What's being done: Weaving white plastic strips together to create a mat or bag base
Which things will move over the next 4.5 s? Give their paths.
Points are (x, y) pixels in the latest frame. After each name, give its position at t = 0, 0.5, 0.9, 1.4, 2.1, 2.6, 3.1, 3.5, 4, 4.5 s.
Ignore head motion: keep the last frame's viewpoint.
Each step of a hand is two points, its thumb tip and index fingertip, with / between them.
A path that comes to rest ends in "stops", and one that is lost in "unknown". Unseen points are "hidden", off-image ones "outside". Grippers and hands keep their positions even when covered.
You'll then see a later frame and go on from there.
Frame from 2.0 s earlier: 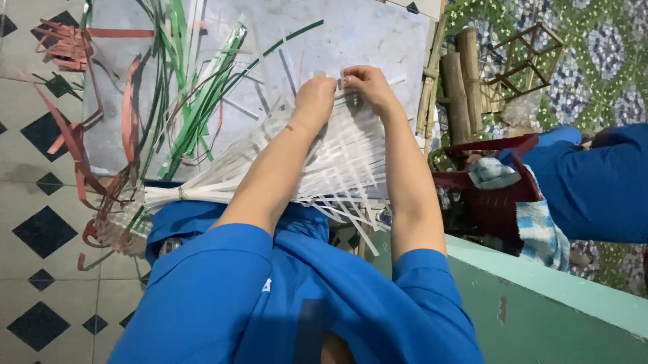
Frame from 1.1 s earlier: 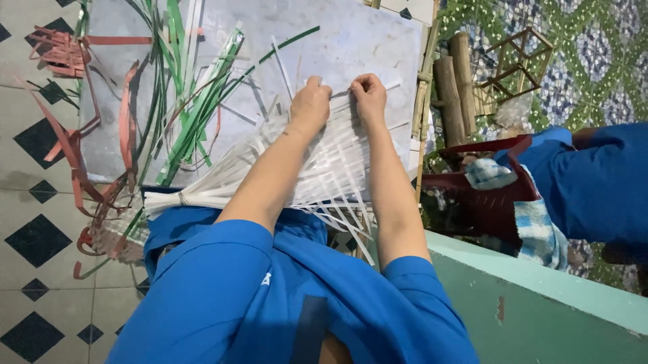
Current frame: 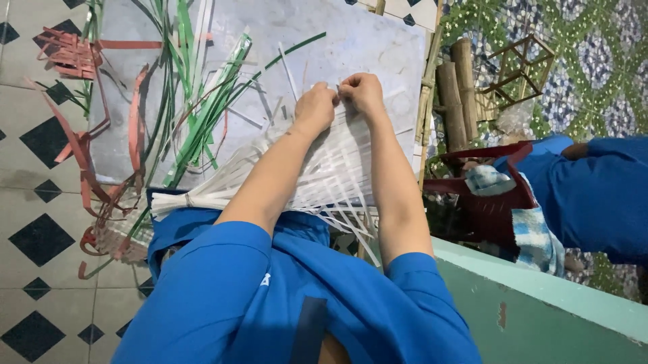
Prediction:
left hand: (333, 103)/(336, 105) (336, 108)/(336, 104) (330, 97)/(335, 92) (334, 107)/(336, 100) (330, 78)/(348, 77) (338, 87)/(347, 88) (338, 123)/(334, 123) (335, 121)/(337, 119) (339, 92)/(343, 82) (332, 100)/(340, 101)
right hand: (338, 92)/(340, 89) (340, 89)/(340, 87) (367, 101)/(365, 94) (354, 112)/(354, 112) (366, 117)/(363, 106) (366, 116)/(358, 110) (374, 112)/(369, 109) (368, 107)/(367, 100) (375, 108)/(379, 103) (372, 98)/(372, 94)

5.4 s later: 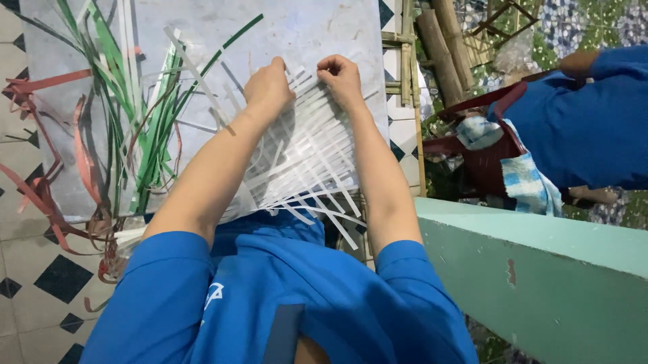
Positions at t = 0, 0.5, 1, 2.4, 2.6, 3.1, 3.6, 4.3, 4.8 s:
left hand: (287, 91)/(280, 75) (281, 91)/(275, 76) (292, 91)/(278, 74) (291, 91)/(285, 86) stops
right hand: (319, 71)/(319, 68) (288, 54)/(288, 56) (312, 45)/(313, 48) (333, 45)/(337, 43) (337, 47)/(342, 46) (338, 50)/(351, 45) (310, 53)/(308, 52) (312, 55)/(310, 52) (303, 61)/(296, 56)

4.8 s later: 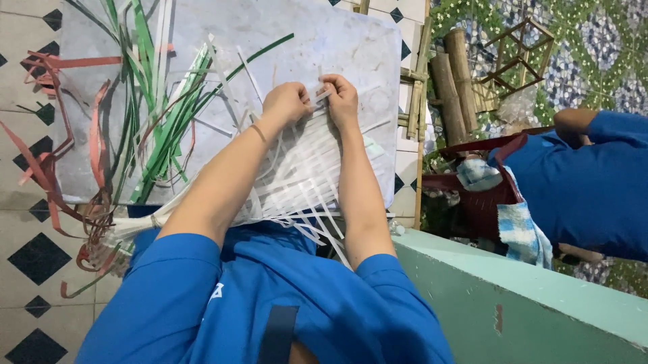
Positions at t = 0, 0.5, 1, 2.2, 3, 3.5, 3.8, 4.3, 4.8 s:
woven fan of white plastic strips: (289, 171) (287, 170) (288, 169) (288, 172) (286, 175) (287, 173) (303, 168) (293, 171) (291, 170)
left hand: (312, 111)/(304, 106) (312, 110)/(305, 106) (309, 115)/(306, 104) (312, 104)/(308, 101) (311, 109)/(307, 104) (318, 120)/(321, 111) (323, 133)/(333, 125) (295, 158)/(333, 140) (297, 157)/(330, 149)
right hand: (326, 84)/(320, 79) (318, 91)/(319, 77) (328, 99)/(317, 84) (323, 103)/(324, 99) (318, 110)/(318, 106) (341, 108)/(340, 95) (353, 179)/(362, 181) (324, 188)/(344, 170) (322, 188)/(338, 173)

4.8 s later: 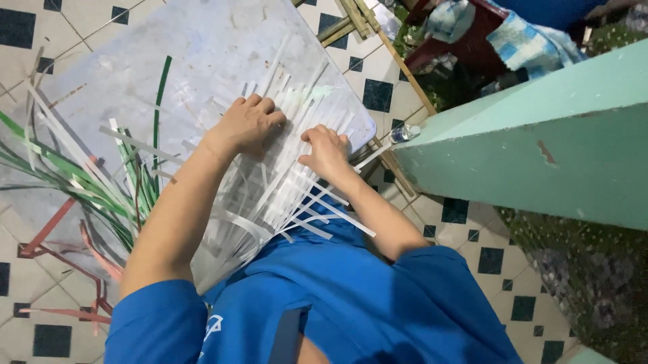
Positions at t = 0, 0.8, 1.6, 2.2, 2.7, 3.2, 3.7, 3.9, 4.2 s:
woven fan of white plastic strips: (263, 170) (232, 187) (233, 186) (232, 187) (232, 188) (232, 190) (219, 206) (209, 202) (220, 184)
left hand: (259, 156)/(279, 125) (232, 165)/(230, 166) (229, 163)/(225, 157) (224, 165)/(201, 136) (230, 164)/(201, 133) (190, 157)/(185, 115) (216, 164)/(213, 119) (246, 209)/(243, 169) (148, 349)/(128, 326)
right hand: (301, 162)/(304, 139) (283, 190)/(282, 169) (284, 182)/(282, 161) (285, 181)/(281, 160) (284, 180)/(281, 160) (285, 179)/(283, 163) (287, 187)/(277, 164) (292, 186)/(279, 163) (303, 164)/(294, 133)

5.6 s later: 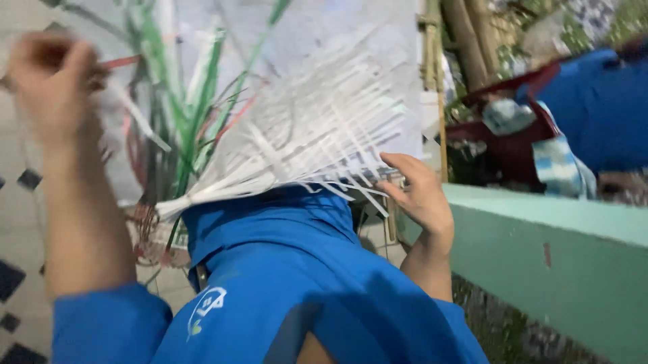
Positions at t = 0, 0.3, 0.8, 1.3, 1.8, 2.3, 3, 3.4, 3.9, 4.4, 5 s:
woven fan of white plastic strips: (304, 129) (304, 129) (304, 129) (304, 129) (329, 131) (328, 135) (328, 138) (329, 140) (323, 125) (329, 120) (330, 120)
single white plastic strip: (134, 109) (253, 109) (476, 108) (429, 153) (415, 155) (385, 191) (394, 169) (388, 151) (383, 136) (377, 125) (377, 131)
left hand: (88, 49)/(73, 48) (371, 135)/(355, 133) (480, 133)/(464, 131) (403, 164)/(403, 140) (366, 195)/(365, 151) (359, 176)/(363, 151) (354, 182)/(364, 150) (353, 185)/(370, 150) (347, 167)/(357, 131) (354, 161)/(360, 132) (356, 164)/(375, 155)
right hand: (379, 185)/(383, 155) (410, 173)/(413, 146) (454, 147)/(464, 137) (412, 171)/(410, 172) (398, 178)/(396, 178) (387, 223)/(394, 216) (389, 179)/(395, 177) (385, 167)/(392, 162) (383, 153)/(390, 149) (379, 147)/(382, 145) (380, 150)/(383, 150)

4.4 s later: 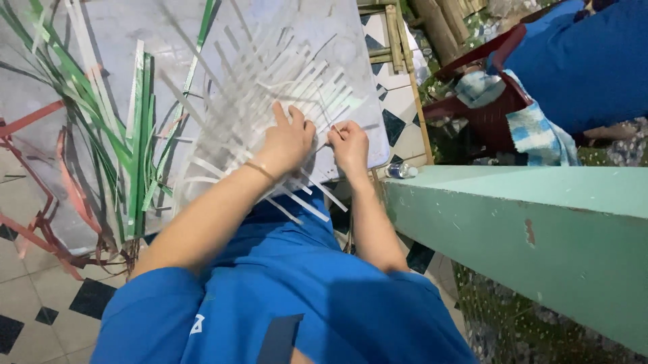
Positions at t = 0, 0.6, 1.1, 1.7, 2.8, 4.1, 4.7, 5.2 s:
single white plastic strip: (324, 111) (325, 118) (326, 139) (323, 134) (318, 141) (323, 144) (327, 139) (341, 157)
left hand: (306, 156)/(304, 125) (309, 158)/(326, 144) (309, 151)/(312, 149) (302, 163)/(299, 159) (303, 160)/(305, 153) (303, 170)/(303, 159) (301, 170)/(304, 161) (305, 165)/(307, 162)
right hand: (332, 134)/(335, 131) (333, 137)/(337, 136) (337, 168)/(342, 163) (351, 100)/(354, 109) (359, 111)/(363, 114) (333, 170)/(341, 163) (345, 139)/(343, 126) (351, 164)/(345, 172)

